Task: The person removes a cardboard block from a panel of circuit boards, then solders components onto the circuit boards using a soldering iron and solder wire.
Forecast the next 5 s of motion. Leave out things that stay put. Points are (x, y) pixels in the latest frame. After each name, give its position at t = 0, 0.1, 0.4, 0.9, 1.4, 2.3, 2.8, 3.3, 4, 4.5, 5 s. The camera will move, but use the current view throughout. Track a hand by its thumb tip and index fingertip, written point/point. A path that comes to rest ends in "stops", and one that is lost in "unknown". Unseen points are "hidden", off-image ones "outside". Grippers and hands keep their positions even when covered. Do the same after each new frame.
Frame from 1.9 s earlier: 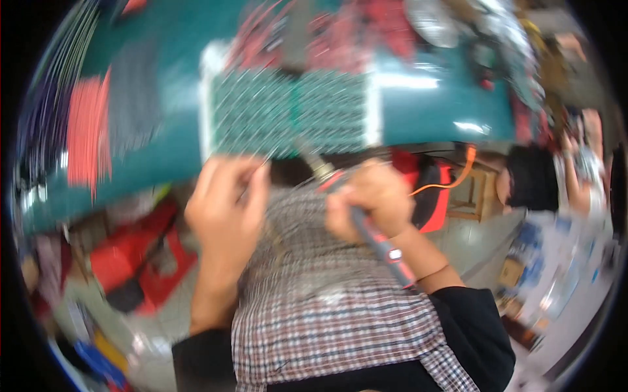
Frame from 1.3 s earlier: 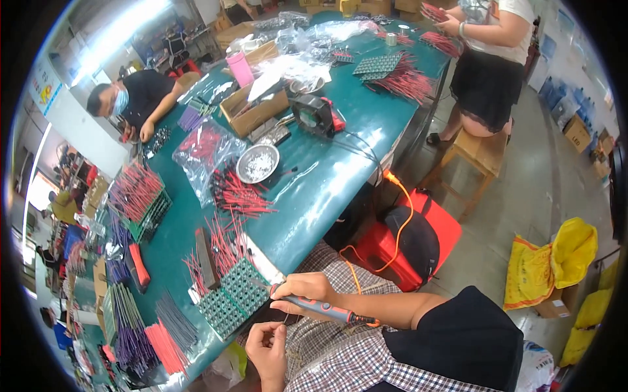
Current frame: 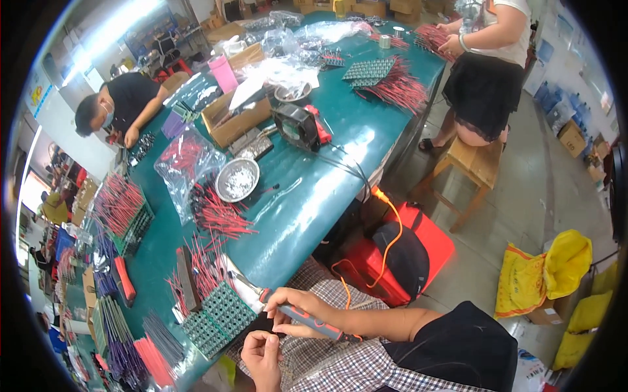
gray and red soldering iron: (292, 313) (283, 319) (267, 343) (231, 347) (256, 357) (251, 357) (258, 363) (261, 361) (261, 363) (258, 365) (254, 364)
thin silver solder wire: (278, 338) (272, 343) (263, 364) (217, 349) (223, 347) (223, 339) (228, 350) (230, 346) (232, 343) (226, 349) (224, 348)
left hand: (272, 334)/(271, 339) (268, 342)/(266, 346) (260, 365)/(256, 369) (218, 352)/(215, 356) (225, 346)/(221, 352) (227, 342)/(224, 348) (233, 354)/(227, 358) (233, 349)/(229, 352) (237, 347)/(232, 350) (233, 354)/(227, 357) (231, 352)/(226, 355)
right hand: (275, 328)/(268, 310) (270, 336)/(259, 318) (259, 358)/(245, 344) (242, 366)/(223, 335) (256, 355)/(247, 351) (249, 353)/(241, 351) (261, 361)/(250, 357) (261, 358)/(250, 357) (260, 359)/(249, 358) (259, 362)/(249, 360) (253, 361)/(245, 360)

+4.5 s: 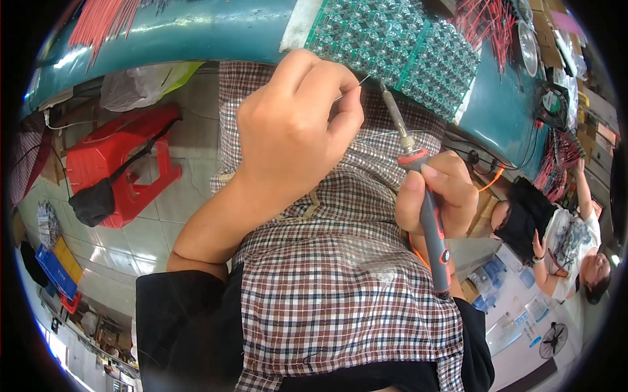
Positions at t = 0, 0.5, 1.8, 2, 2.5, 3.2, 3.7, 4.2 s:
gray and red soldering iron: (422, 186) (411, 176) (423, 163) (418, 161) (448, 161) (453, 135) (439, 130) (467, 129)
thin silver solder wire: (359, 83) (358, 78) (371, 59) (375, 59) (363, 51) (386, 25) (388, 29) (392, 13)
left hand: (347, 96)/(345, 94) (345, 90)/(344, 88) (355, 62)/(355, 59) (358, 62)/(358, 59) (344, 54)/(344, 54) (364, 30)/(367, 25) (365, 35)/(365, 29) (372, 19)/(375, 14)
right hand: (399, 168)/(430, 171) (385, 154)/(414, 157) (396, 138)/(426, 140) (390, 137)/(421, 138) (423, 138)/(456, 144) (426, 106)/(454, 111) (407, 105)/(441, 106) (440, 100)/(469, 108)

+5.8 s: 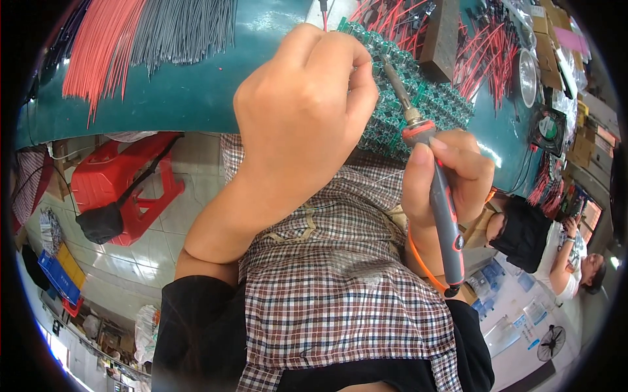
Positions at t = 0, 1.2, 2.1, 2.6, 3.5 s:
gray and red soldering iron: (433, 169) (423, 186) (432, 203) (412, 201) (417, 205)
thin silver solder wire: (373, 61) hidden (352, 97) (357, 99) (351, 105)
right hand: (407, 143)/(436, 149) (398, 163)/(427, 167) (407, 186)/(442, 192) (387, 178)/(417, 182) (392, 188)/(425, 191)

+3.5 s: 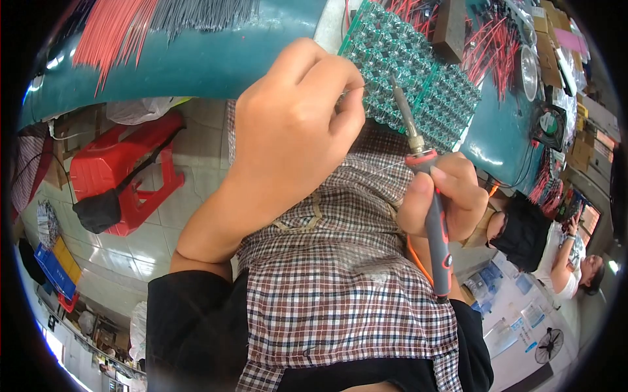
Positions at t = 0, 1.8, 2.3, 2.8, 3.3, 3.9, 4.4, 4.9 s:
gray and red soldering iron: (430, 186) (404, 203) (394, 202) (411, 208) (395, 198) (391, 198) (394, 199) (408, 208)
thin silver solder wire: (365, 85) (354, 109) (361, 110) (344, 102) (347, 99) (349, 100) (354, 99) (344, 101)
left hand: (349, 90)/(353, 85) (341, 118)/(339, 118) (345, 111)/(345, 109) (332, 113)/(331, 109) (334, 104)/(333, 101) (337, 104)/(332, 100) (342, 104)/(337, 100) (330, 106)/(330, 103)
right hand: (404, 170)/(437, 171) (382, 184)/(408, 186) (373, 183)/(399, 186) (389, 191)/(421, 194) (370, 178)/(398, 184) (365, 181)/(394, 182) (368, 179)/(399, 182) (383, 184)/(411, 188)

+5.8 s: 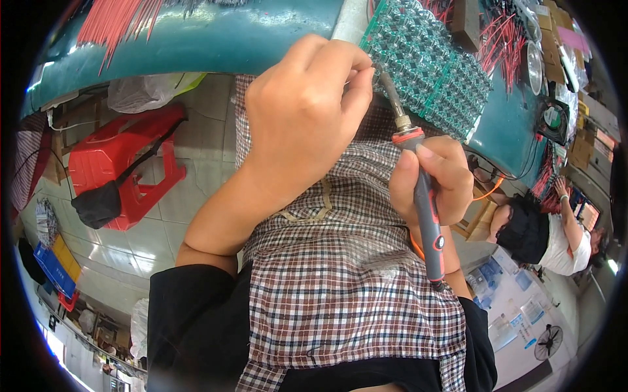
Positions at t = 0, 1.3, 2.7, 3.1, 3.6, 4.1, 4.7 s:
gray and red soldering iron: (420, 171) (439, 157) (448, 149) (447, 152) (475, 153) (466, 148) (464, 148)
thin silver solder wire: (374, 67) (384, 53) hidden (398, 49) (407, 32) (413, 38) (414, 38)
left hand: (360, 71)/(361, 66) (368, 58)/(369, 51) unknown
right hand: (395, 149)/(424, 152) (414, 135)/(440, 137) (424, 124)/(452, 129) (418, 128)/(449, 127) (449, 126)/(477, 132) (438, 120)/(469, 126) (437, 124)/(469, 128)

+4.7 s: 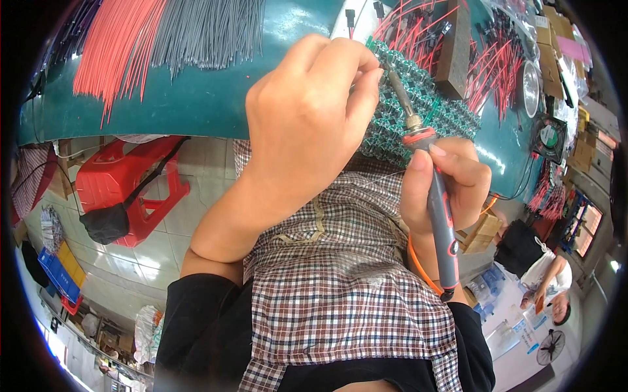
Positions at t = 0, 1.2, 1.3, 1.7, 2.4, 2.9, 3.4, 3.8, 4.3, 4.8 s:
gray and red soldering iron: (432, 173) (439, 175) (438, 175) (434, 172) (428, 177) (424, 170) (422, 194) (416, 186) (422, 193) (404, 197)
thin silver solder wire: (382, 69) (366, 69) (369, 70) (372, 76) (359, 61) (364, 61) (350, 87) (354, 79) (349, 89) (347, 96)
left hand: (363, 75)/(365, 68) (352, 78)/(350, 75) (355, 79)/(354, 73) (355, 83)/(358, 76) (345, 67)/(345, 61) (349, 71)/(348, 65) (335, 91)/(337, 84) (341, 86)/(343, 79) (336, 94)/(335, 90) (335, 101)/(335, 96)
right hand: (406, 151)/(437, 154) (413, 152)/(443, 158) (410, 151)/(441, 157) (407, 146)/(439, 149) (399, 153)/(435, 155) (395, 145)/(427, 146) (399, 181)/(433, 179) (389, 163)/(420, 164) (390, 177)/(425, 180) (379, 179)/(409, 181)

